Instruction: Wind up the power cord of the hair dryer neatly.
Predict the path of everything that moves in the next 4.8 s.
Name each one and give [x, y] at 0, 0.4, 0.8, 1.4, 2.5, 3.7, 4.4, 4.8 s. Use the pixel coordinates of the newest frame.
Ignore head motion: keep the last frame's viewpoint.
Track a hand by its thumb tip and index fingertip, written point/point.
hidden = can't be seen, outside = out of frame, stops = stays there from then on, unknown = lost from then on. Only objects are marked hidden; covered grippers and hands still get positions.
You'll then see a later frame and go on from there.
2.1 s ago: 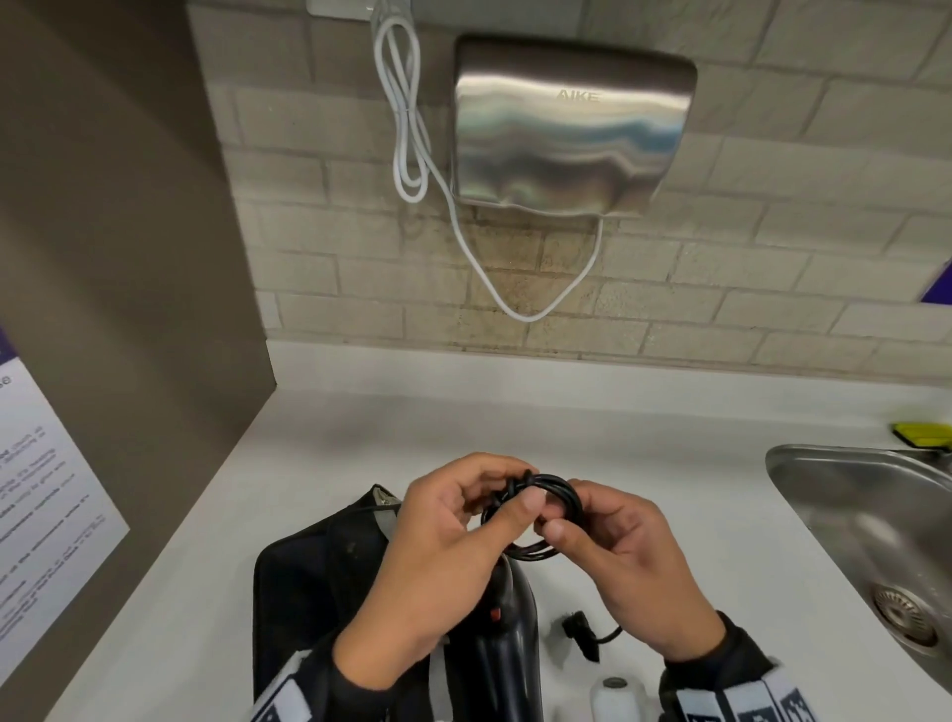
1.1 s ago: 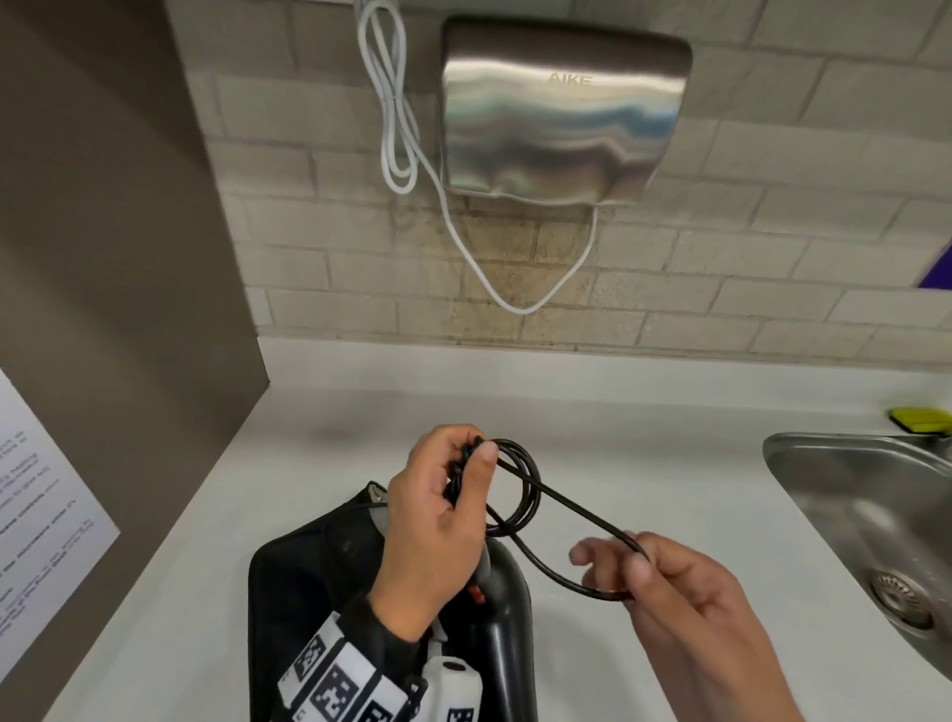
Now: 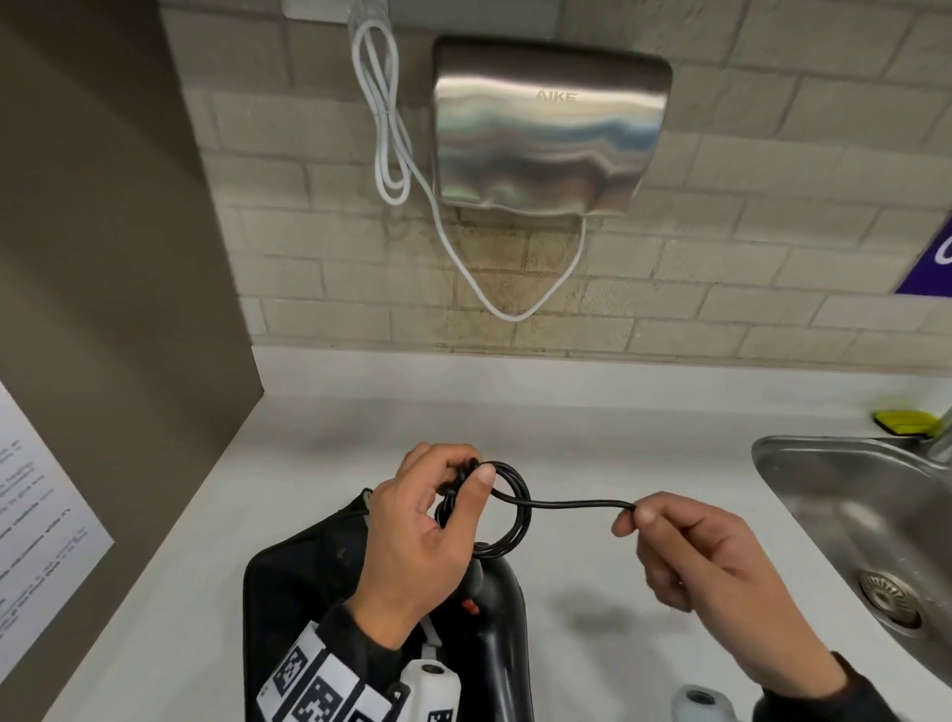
black hair dryer with power cord: [497, 625] [504, 636] [500, 639] [497, 636] [500, 651] [497, 629] [498, 641] [501, 655]
left hand: [484, 472]/[487, 477] [516, 489]/[518, 476] [534, 514]/[527, 496] [509, 482]/[510, 459] [514, 459]/[507, 449] [508, 464]/[521, 446] [520, 479]/[539, 463] [535, 493]/[556, 481]
right hand: [650, 514]/[628, 537] [562, 520]/[551, 525] [554, 475]/[546, 470] [508, 529]/[511, 503] [539, 505]/[535, 500] [653, 510]/[648, 490] [575, 588]/[578, 550] [581, 506]/[569, 516]

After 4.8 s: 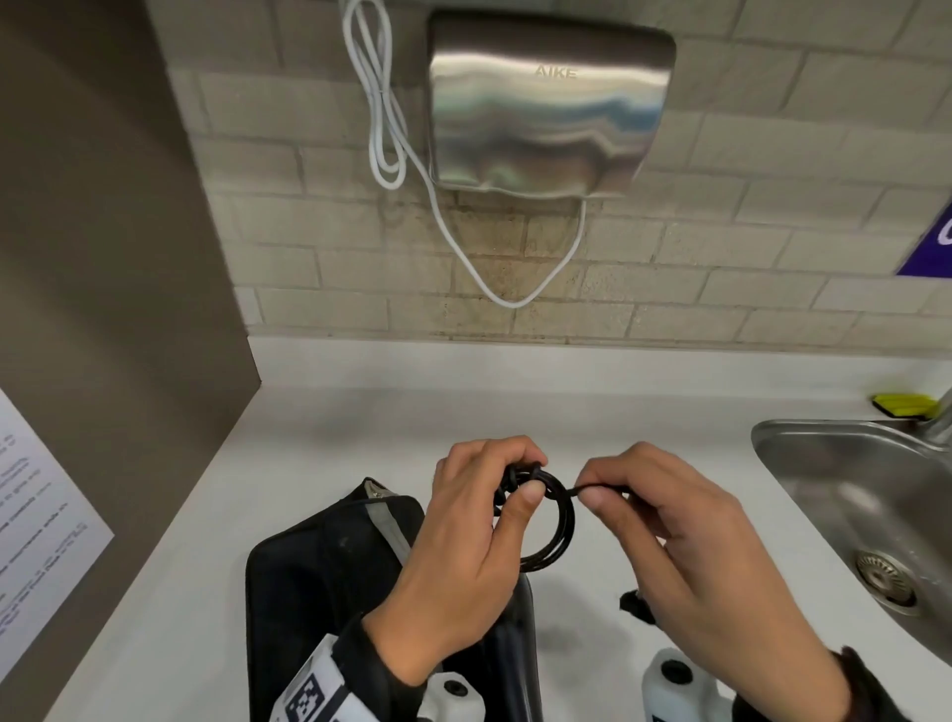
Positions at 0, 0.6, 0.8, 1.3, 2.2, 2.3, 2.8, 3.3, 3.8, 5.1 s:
black hair dryer with power cord: [507, 643] [511, 625] [511, 632] [501, 616] [504, 622] [503, 616] [513, 615] [515, 605] [516, 622] [508, 623]
left hand: [539, 481]/[560, 468] [559, 491]/[555, 478] [550, 475]/[548, 465] [529, 457]/[520, 443] [513, 441]/[512, 435] [517, 439]/[515, 434] [535, 446]/[530, 434] [528, 444]/[532, 416] [560, 487]/[559, 456] [511, 466]/[514, 447]
right hand: [586, 493]/[573, 503] [577, 464]/[572, 464] [567, 481]/[541, 483] [517, 514]/[523, 488] [561, 487]/[542, 535] [581, 492]/[546, 533] [643, 535]/[616, 500] [683, 457]/[615, 449] [695, 457]/[624, 456] [493, 526]/[506, 519]

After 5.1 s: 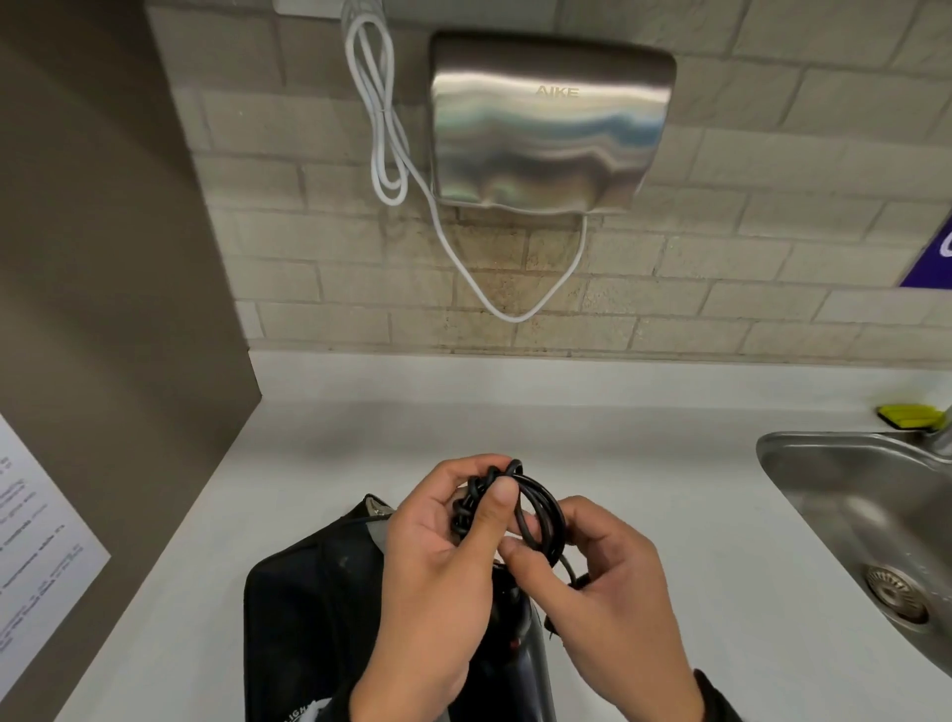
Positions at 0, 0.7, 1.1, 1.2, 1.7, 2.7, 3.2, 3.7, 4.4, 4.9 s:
black hair dryer with power cord: [515, 655] [528, 659] [527, 652] [525, 650] [518, 654] [509, 657] [514, 656] [513, 663] [509, 669] [526, 673]
left hand: [516, 490]/[519, 470] [525, 485]/[528, 461] [522, 479]/[526, 460] [520, 478]/[520, 461] [533, 494]/[525, 466] [526, 512]/[507, 504] [544, 520]/[512, 505] [522, 514]/[497, 515] [527, 494]/[508, 502] [525, 498]/[504, 491]
right hand: [498, 552]/[512, 545] [592, 490]/[582, 586] [584, 630]/[592, 573] [553, 586]/[590, 580] [671, 528]/[615, 482] [575, 476]/[555, 471] [550, 489]/[528, 479] [502, 542]/[495, 517] [497, 603]/[491, 541] [582, 577]/[584, 513]

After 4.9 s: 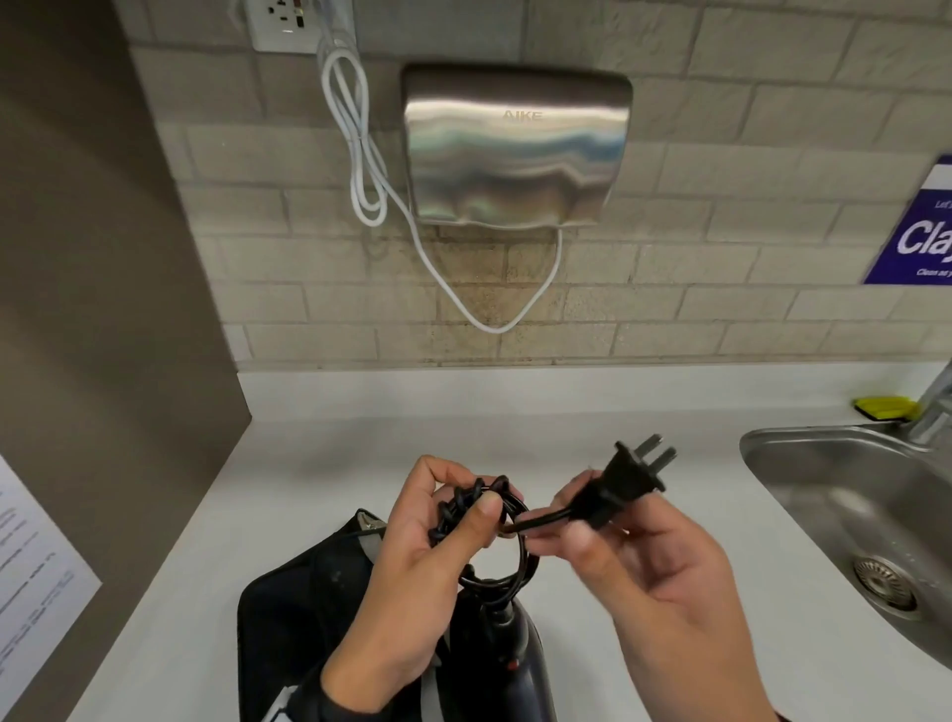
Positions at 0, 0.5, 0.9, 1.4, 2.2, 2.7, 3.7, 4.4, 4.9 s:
black hair dryer with power cord: [506, 662] [503, 662] [504, 661] [500, 657] [502, 669] [488, 677] [506, 664] [499, 678] [557, 694]
left hand: [503, 498]/[485, 493] [526, 537]/[518, 508] [520, 527]/[512, 514] [504, 516]/[504, 501] [499, 529]/[498, 517] [506, 516]/[505, 501] [494, 502]/[506, 490] [514, 483]/[519, 491] [665, 589]/[656, 542]
right hand: [549, 564]/[554, 506] [612, 460]/[593, 436] [586, 469]/[571, 435] [536, 508]/[523, 494] [512, 533]/[473, 546] [495, 611]/[483, 556] [574, 516]/[592, 491] [611, 635]/[565, 627] unknown

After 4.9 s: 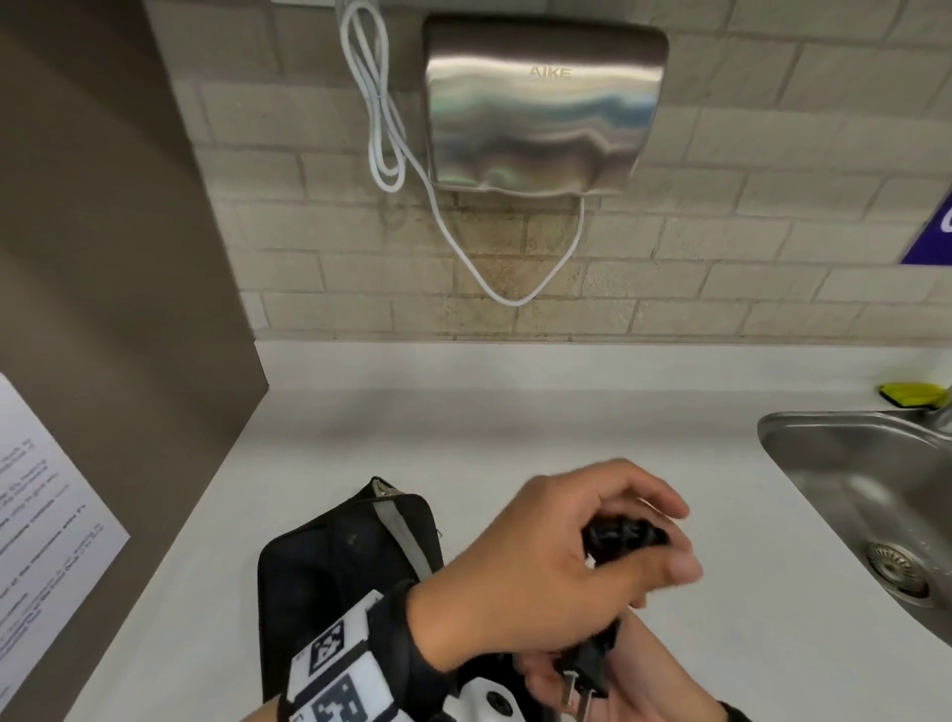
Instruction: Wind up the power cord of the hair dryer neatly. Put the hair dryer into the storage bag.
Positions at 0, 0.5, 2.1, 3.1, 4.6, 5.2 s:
black hair dryer with power cord: [573, 655] [626, 579] hidden [633, 501] [458, 491] [426, 565]
black insulated storage bag: [357, 563] [357, 563] [425, 579] [427, 555] [476, 582] [480, 584]
left hand: [686, 559]/[678, 513] [512, 577]/[531, 507] [383, 383]/[379, 374] [404, 369]/[402, 356] [406, 685]/[408, 702] [426, 688]/[432, 667]

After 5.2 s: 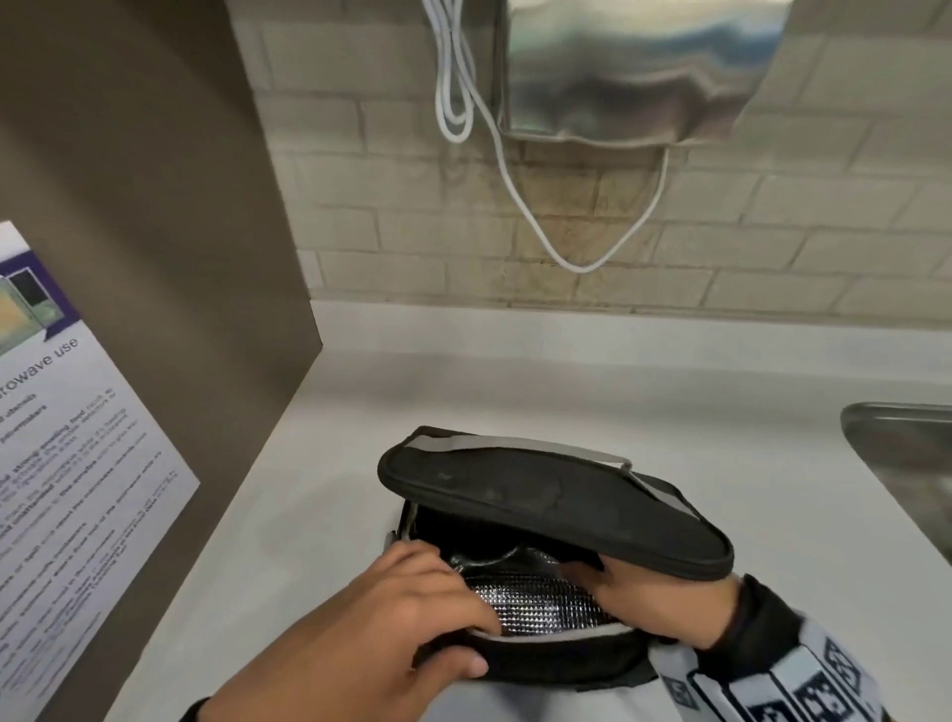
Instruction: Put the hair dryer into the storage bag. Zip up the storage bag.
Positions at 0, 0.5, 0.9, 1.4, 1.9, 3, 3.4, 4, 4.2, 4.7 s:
black hair dryer with power cord: [483, 539] [510, 522] [493, 564] [532, 598] hidden hidden hidden hidden hidden hidden
black insulated storage bag: [543, 566] [546, 566] [537, 571] [537, 571] [494, 560] [503, 570] [550, 590] [520, 569] stops
left hand: [488, 666]/[494, 645] [484, 674]/[502, 661] [435, 680]/[459, 626] [653, 423]/[646, 420] [643, 477]/[631, 482] [638, 472]/[628, 475] [756, 513]/[699, 480] [725, 679]/[687, 679] [693, 662]/[670, 672] [567, 644]/[548, 679]
right hand: [559, 578]/[564, 531] [545, 585]/[558, 539] [543, 602]/[549, 514] [784, 587]/[759, 582] [672, 508]/[642, 482] [675, 696]/[702, 691] [701, 701]/[712, 695] outside/[680, 699] [718, 710]/[683, 661] [687, 624]/[690, 620]

